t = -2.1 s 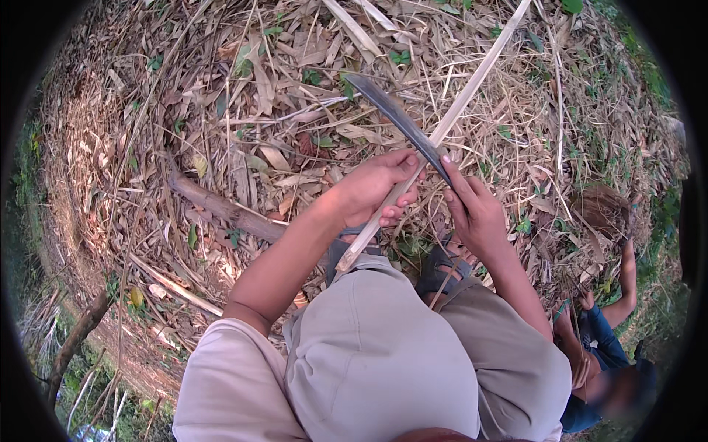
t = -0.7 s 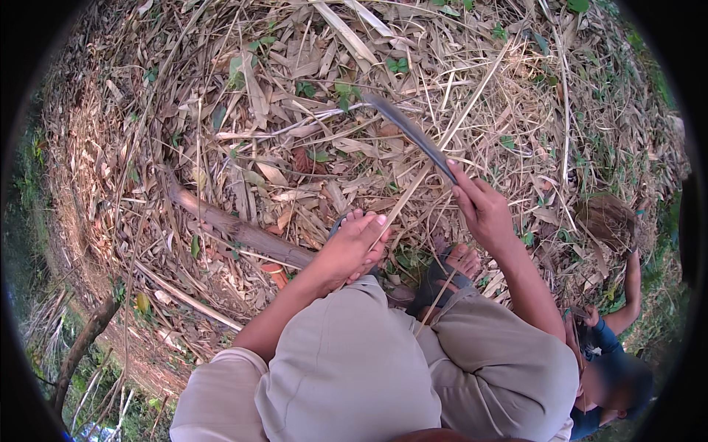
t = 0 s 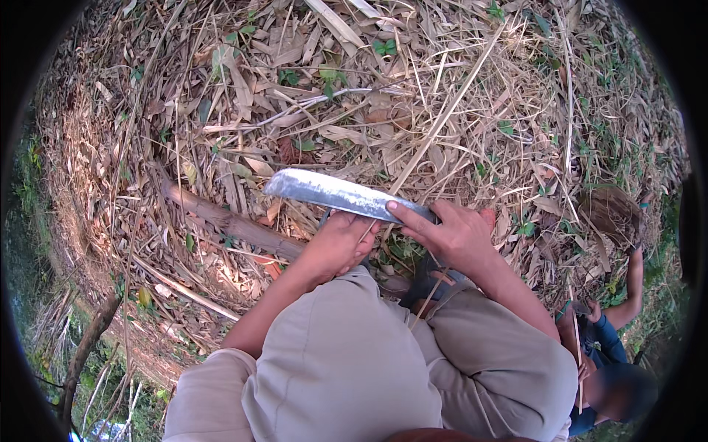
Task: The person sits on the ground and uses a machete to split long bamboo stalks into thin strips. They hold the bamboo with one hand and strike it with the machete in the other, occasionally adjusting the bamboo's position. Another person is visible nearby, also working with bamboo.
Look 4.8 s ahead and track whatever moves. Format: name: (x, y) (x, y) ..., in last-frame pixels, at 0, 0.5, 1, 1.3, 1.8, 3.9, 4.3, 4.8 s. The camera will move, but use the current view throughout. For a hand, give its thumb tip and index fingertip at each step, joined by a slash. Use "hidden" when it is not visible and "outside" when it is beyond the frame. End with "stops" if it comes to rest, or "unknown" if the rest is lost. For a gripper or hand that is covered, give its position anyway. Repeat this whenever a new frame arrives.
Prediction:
machete with orange handle: (371, 203) (377, 179) (476, 86) (401, 140) (416, 118) (512, 78) (597, 118) (505, 184)
long flat bamboo strip: (428, 141) (427, 138) (422, 152) (430, 134) (423, 129) (426, 124) (423, 142) (210, 28)
left hand: (371, 204)/(375, 229) (365, 207)/(369, 234) (363, 212)/(365, 238) (362, 207)/(365, 234) (354, 215)/(355, 236) (327, 225)/(327, 247) (220, 292)/(218, 316) (210, 125)/(243, 160)
right hand: (423, 217)/(404, 195) (430, 194)/(419, 166) (490, 128)/(492, 107) (436, 180)/(428, 148) (430, 165)/(423, 134) (505, 99)/(507, 79) (581, 119)/(586, 112) (490, 206)/(515, 187)

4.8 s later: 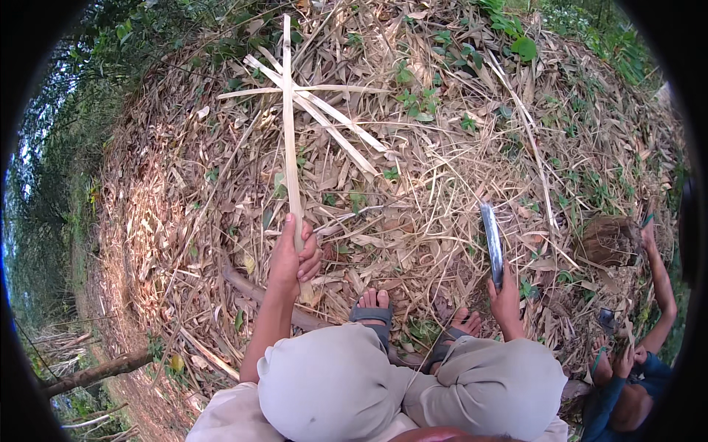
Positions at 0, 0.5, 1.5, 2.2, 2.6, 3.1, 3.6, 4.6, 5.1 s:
machete with orange handle: (496, 256) hidden hidden hidden hidden (517, 351) stops
long flat bamboo strip: (291, 160) (258, 9) (371, 47) (375, 48) (360, 48) (346, 54) (353, 55) (366, 64) (367, 63)
left hand: (288, 215)/(305, 238) (261, 31)/(295, 40) (380, 71)/(402, 80) (383, 71)/(403, 82) (366, 68)/(387, 77) (345, 61)/(352, 66) (349, 51)/(356, 62) (364, 70)/(374, 77) (368, 73)/(384, 83)
right hand: (491, 281)/(510, 259) (609, 277)/(626, 265) (597, 389)/(603, 374) (590, 412)/(596, 398) (555, 428)/(560, 415) (511, 432)/(517, 430) (503, 440)/(508, 441) (454, 425)/(455, 425) (523, 389)/(528, 384)

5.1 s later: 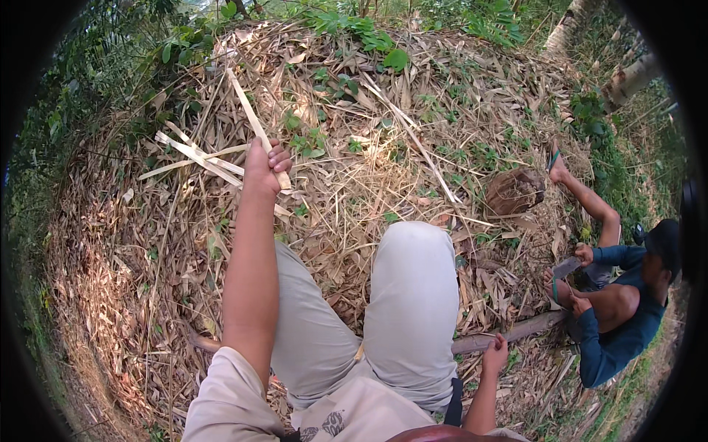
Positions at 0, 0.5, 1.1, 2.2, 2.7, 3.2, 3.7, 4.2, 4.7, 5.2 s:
machete with orange handle: (439, 220) hidden hidden (499, 168) (418, 91) (438, 102) (332, 126) (332, 127) (420, 52) (350, 121)
long flat bamboo strip: (257, 128) (256, 119) (238, 102) (231, 151) (275, 180) (370, 210) (352, 166) (364, 184) (355, 210) (335, 201)
left hand: (260, 136)/(273, 141) (261, 129)/(277, 134) (246, 124)/(267, 127) (283, 106)/(309, 111) (332, 148)/(352, 167) (343, 257)/(353, 263) (341, 175)/(357, 196) (351, 208)/(361, 241) (339, 230)/(349, 262) (336, 164)/(346, 179)
right hand: (493, 341)/(496, 336) (379, 424)/outside (448, 284)/(452, 278) (475, 176)/(487, 186) (390, 109)/(390, 119) (425, 101)/(422, 114) (387, 155)/(388, 143) (381, 152)/(410, 139) (431, 77)/(436, 102) (376, 142)/(401, 146)

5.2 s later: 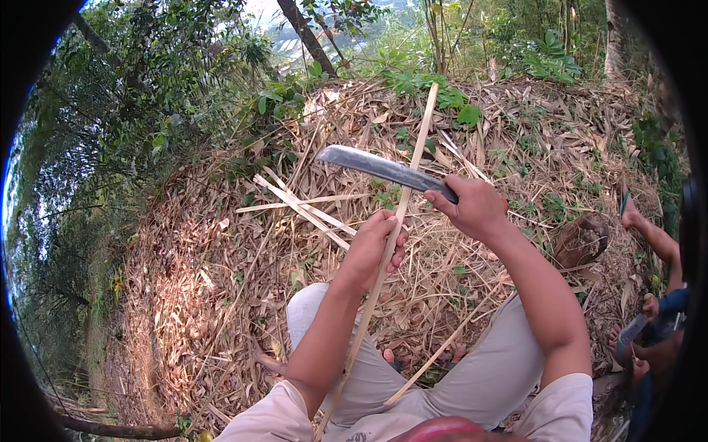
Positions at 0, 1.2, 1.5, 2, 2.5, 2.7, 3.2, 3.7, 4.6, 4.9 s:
machete with orange handle: (409, 178) (457, 167) (443, 155) (447, 148) (464, 134) (403, 236) (412, 220) (509, 125) (449, 175) (442, 207)
long flat bamboo strip: (391, 245) (437, 259) (427, 254) (411, 249) (425, 253) (413, 256) (411, 259) (446, 257) (328, 255) (328, 208)
left hand: (393, 215)/(401, 227) (430, 263)/(436, 279) (420, 255)/(430, 270) (412, 241)/(419, 255) (422, 255)/(430, 272) (412, 253)/(420, 269) (409, 261)/(415, 276) (436, 263)/(443, 281) (301, 197)/(311, 186) (300, 203)/(300, 195)
right hand: (425, 196)/(454, 199) (467, 180)/(491, 190) (462, 173)/(483, 195) (464, 180)/(477, 191) (467, 164)/(485, 180) (424, 236)/(453, 218) (430, 229)/(456, 208) (506, 135)/(517, 167) (446, 193)/(454, 206) (441, 220)/(457, 228)

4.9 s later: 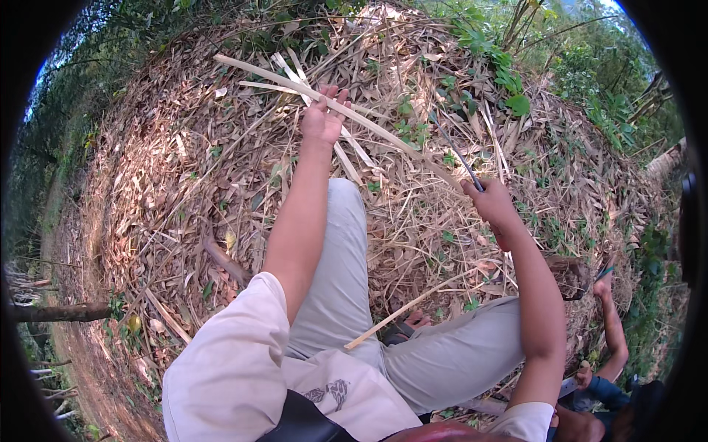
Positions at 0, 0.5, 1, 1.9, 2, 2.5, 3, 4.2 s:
machete with orange handle: (469, 171) (485, 205) (474, 207) (482, 210) (481, 210) (482, 194) (479, 147) (539, 163)
long flat bamboo strip: (348, 113) (340, 101) (372, 141) (356, 145) (354, 140) (326, 89) (318, 65) (435, 132)
left hand: (320, 95)/(324, 87) (340, 96)/(342, 85) (333, 94)/(342, 89) (331, 88)/(347, 84) (330, 88)/(345, 83) (312, 70)/(308, 52) (251, 82)/(250, 79) (391, 189)/(397, 194)
right hand: (462, 183)/(471, 198) (493, 213)/(500, 208) (480, 218)/(490, 214) (483, 220)/(498, 220) (482, 220)/(497, 220) (484, 207)/(494, 205) (475, 149)/(465, 170) (543, 142)/(522, 149)

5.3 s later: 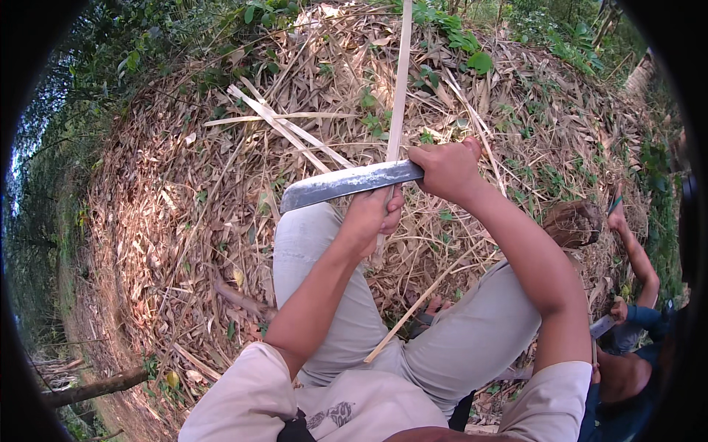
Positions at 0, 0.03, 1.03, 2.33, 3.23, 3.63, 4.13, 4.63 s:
machete with orange handle: (382, 176) (381, 172) (466, 114) (417, 165) (490, 146) (534, 120) (485, 116) (452, 150)
long flat bamboo strip: (396, 127) (398, 125) (430, 150) (419, 189) (436, 226) (438, 221) (356, 80) (359, 84)
left hand: (390, 176)/(398, 189) (391, 176)/(400, 188) (410, 200)/(414, 215) (413, 256)/(396, 256) (394, 327)/(379, 319) (351, 364)/(336, 360) (343, 142)/(371, 163) (382, 122)/(396, 114)
right hand: (420, 170)/(418, 162) (423, 165)/(422, 159) (489, 141)/(493, 139) (448, 176)/(453, 172) (507, 163)/(512, 164) (529, 144)/(532, 148) (479, 139)/(486, 153) (430, 175)/(433, 178)

